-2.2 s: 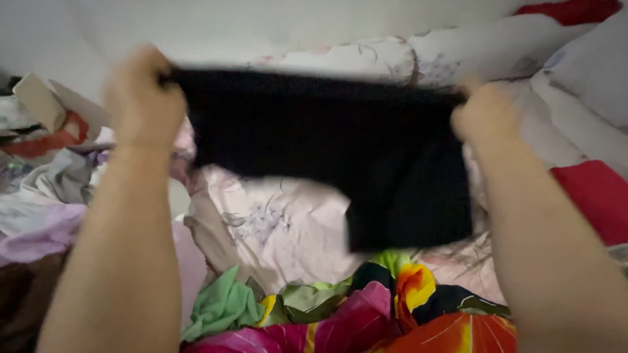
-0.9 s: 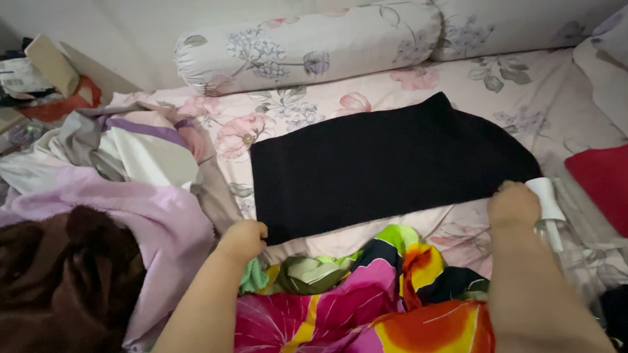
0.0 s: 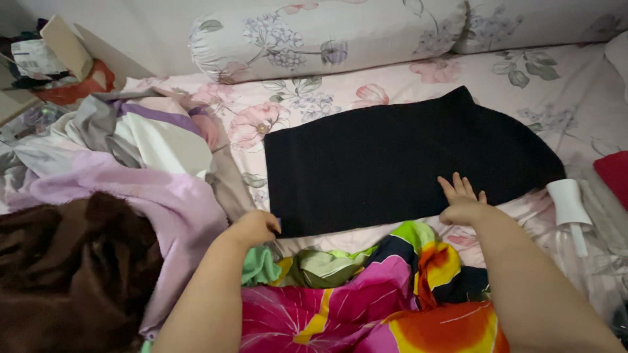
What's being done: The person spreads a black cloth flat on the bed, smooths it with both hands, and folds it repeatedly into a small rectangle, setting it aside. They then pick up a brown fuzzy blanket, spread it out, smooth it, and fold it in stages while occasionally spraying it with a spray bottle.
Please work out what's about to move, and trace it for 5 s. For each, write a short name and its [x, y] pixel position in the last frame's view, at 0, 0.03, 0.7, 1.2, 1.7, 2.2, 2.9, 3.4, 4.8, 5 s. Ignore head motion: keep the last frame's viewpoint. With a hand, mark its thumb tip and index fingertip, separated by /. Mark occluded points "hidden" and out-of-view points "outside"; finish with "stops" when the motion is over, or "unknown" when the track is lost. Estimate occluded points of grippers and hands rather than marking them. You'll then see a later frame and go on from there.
black cloth shorts: [402, 162] [402, 162] [405, 159] [404, 156] [405, 167] [401, 162] [400, 168] [399, 170] [371, 178] [373, 181]
left hand: [272, 237]/[277, 230] [272, 238]/[277, 231] [277, 222]/[277, 209] [278, 199]/[274, 195] [265, 237]/[271, 233] [349, 225]/[343, 192] [289, 195]/[281, 178] [294, 208]/[289, 193] [306, 189]/[296, 168] [306, 190]/[296, 169]
right hand: [449, 224]/[441, 177] [449, 224]/[441, 178] [448, 223]/[446, 177] [447, 222]/[445, 176] [496, 206]/[503, 176] [367, 218]/[365, 184] [522, 181]/[549, 169] [493, 178]/[511, 164] [450, 130]/[461, 124] [426, 138]/[443, 125]

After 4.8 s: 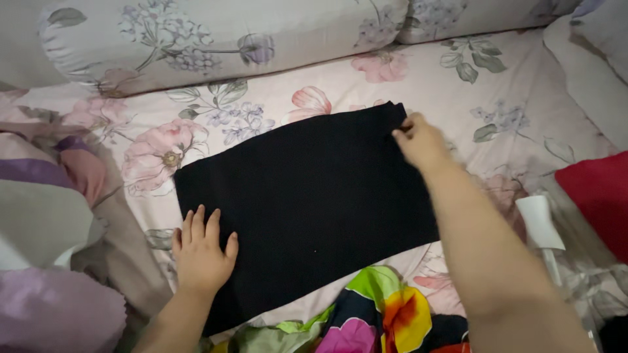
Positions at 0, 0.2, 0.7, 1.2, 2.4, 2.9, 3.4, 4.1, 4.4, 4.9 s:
black cloth shorts: [314, 206] [316, 207] [342, 198] [339, 202] [347, 200] [352, 208] [351, 199] [332, 193] [323, 196] [333, 179]
left hand: [233, 235]/[215, 210] [232, 237]/[215, 211] [233, 237]/[217, 212] [232, 235]/[216, 211] [229, 237]/[215, 212] [230, 239]/[215, 214] [229, 230]/[215, 212] [188, 179]/[179, 176] [250, 186]/[243, 168] [253, 164]/[223, 139]
right hand: [397, 135]/[407, 126] [372, 144]/[388, 126] [482, 123]/[510, 104] [512, 184]/[516, 182] [530, 181]/[539, 179] [316, 284]/[300, 243] [471, 178]/[496, 159] [397, 111]/[396, 107] [342, 157]/[337, 131] [362, 120]/[382, 97]

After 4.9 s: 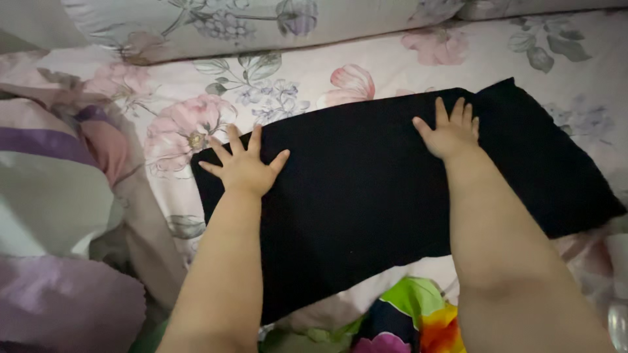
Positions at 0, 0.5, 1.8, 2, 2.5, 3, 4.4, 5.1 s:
black cloth shorts: [383, 184] [390, 193] [404, 234] stops
clear spray bottle with white top: [618, 322] [618, 322] [618, 322] outside outside outside outside [425, 333]
left hand: [287, 156]/[256, 126] [325, 208]/[310, 170] [315, 279]/[284, 230] [296, 292]/[266, 242] [163, 261]/[170, 251] [137, 248]/[145, 244] [370, 321]/[381, 291] [270, 254]/[261, 235]
right hand: [412, 116]/[437, 92] [425, 192]/[427, 159] [536, 222]/[541, 210] [592, 231]/outside [505, 298]/[502, 252] [383, 275]/[392, 234] outside [396, 304]/[394, 250]

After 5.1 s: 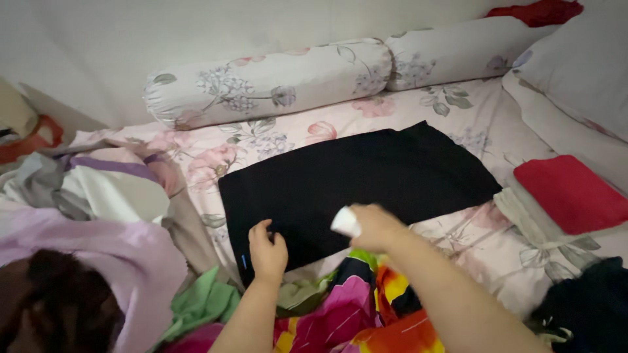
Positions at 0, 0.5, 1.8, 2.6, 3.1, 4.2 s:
black cloth shorts: [348, 190] [348, 190] [348, 190] [345, 196] [315, 194] [298, 206]
clear spray bottle with white top: [361, 237] [515, 236] [510, 266] stops
left hand: [276, 233]/[270, 221] [291, 264]/[287, 238] [263, 269]/[260, 251] [248, 234]/[252, 220] [308, 247]/[314, 240] [198, 203]/[193, 195]
right hand: [354, 245]/[351, 216] [485, 227]/[519, 211] [437, 218]/[467, 207] [459, 201]/[468, 196] [329, 259]/[318, 234] [421, 199]/[431, 195]

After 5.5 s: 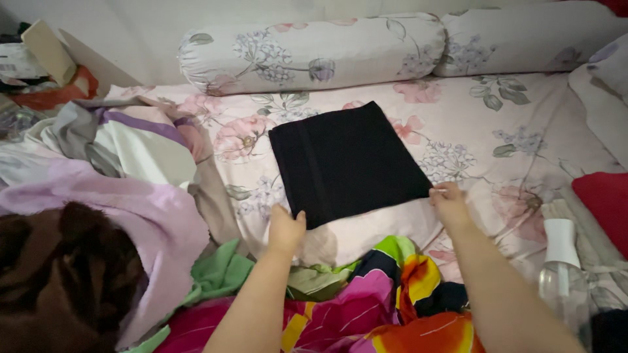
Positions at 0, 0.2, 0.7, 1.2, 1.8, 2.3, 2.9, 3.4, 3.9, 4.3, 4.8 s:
black cloth shorts: [345, 165] [345, 165] [364, 181] [366, 173] [425, 215] [385, 108] [345, 170] stops
left hand: [302, 213]/[285, 212] [301, 217]/[292, 213] [331, 242]/[321, 239] [314, 236]/[327, 211] [273, 198]/[276, 186] [268, 135]/[265, 125] [291, 229]/[292, 223] [295, 226]/[287, 227] [300, 228]/[286, 221] [300, 225]/[290, 223] [307, 231]/[282, 199]
right hand: [431, 189]/[434, 186] [431, 189]/[426, 188] [386, 216]/[396, 207] [356, 244]/[350, 236] [525, 181]/[522, 164] [484, 138]/[494, 126] [424, 217]/[420, 211] [418, 214]/[432, 216] [416, 212]/[425, 205] [416, 212]/[422, 200] [395, 208]/[406, 183]

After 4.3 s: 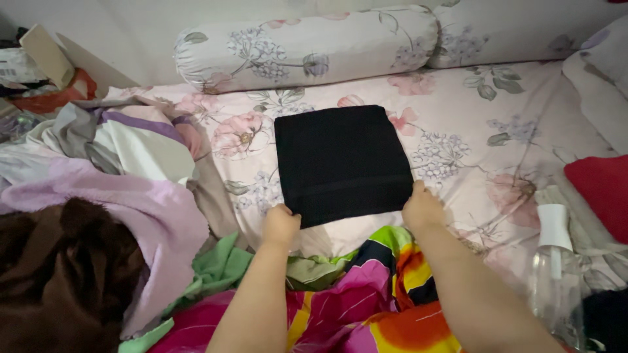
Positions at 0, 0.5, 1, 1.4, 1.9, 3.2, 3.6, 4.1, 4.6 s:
black cloth shorts: [341, 165] [340, 163] [346, 161] [342, 161] [341, 180] [343, 200] [340, 198] [341, 197] [346, 184]
left hand: [298, 215]/[289, 213] [305, 220]/[280, 189] [343, 223]/[316, 191] [313, 221]/[317, 196] [334, 215]/[325, 184] [316, 174]/[298, 152] [298, 156]/[276, 140] [321, 162]/[304, 142] [277, 171]/[261, 154]
right hand: [413, 199]/[419, 187] [391, 195]/[401, 170] [356, 201]/[372, 176] [410, 194]/[408, 176] [356, 211]/[354, 186] [340, 170]/[342, 148] [369, 136]/[385, 121] [354, 144]/[364, 125] [419, 162]/[429, 151]

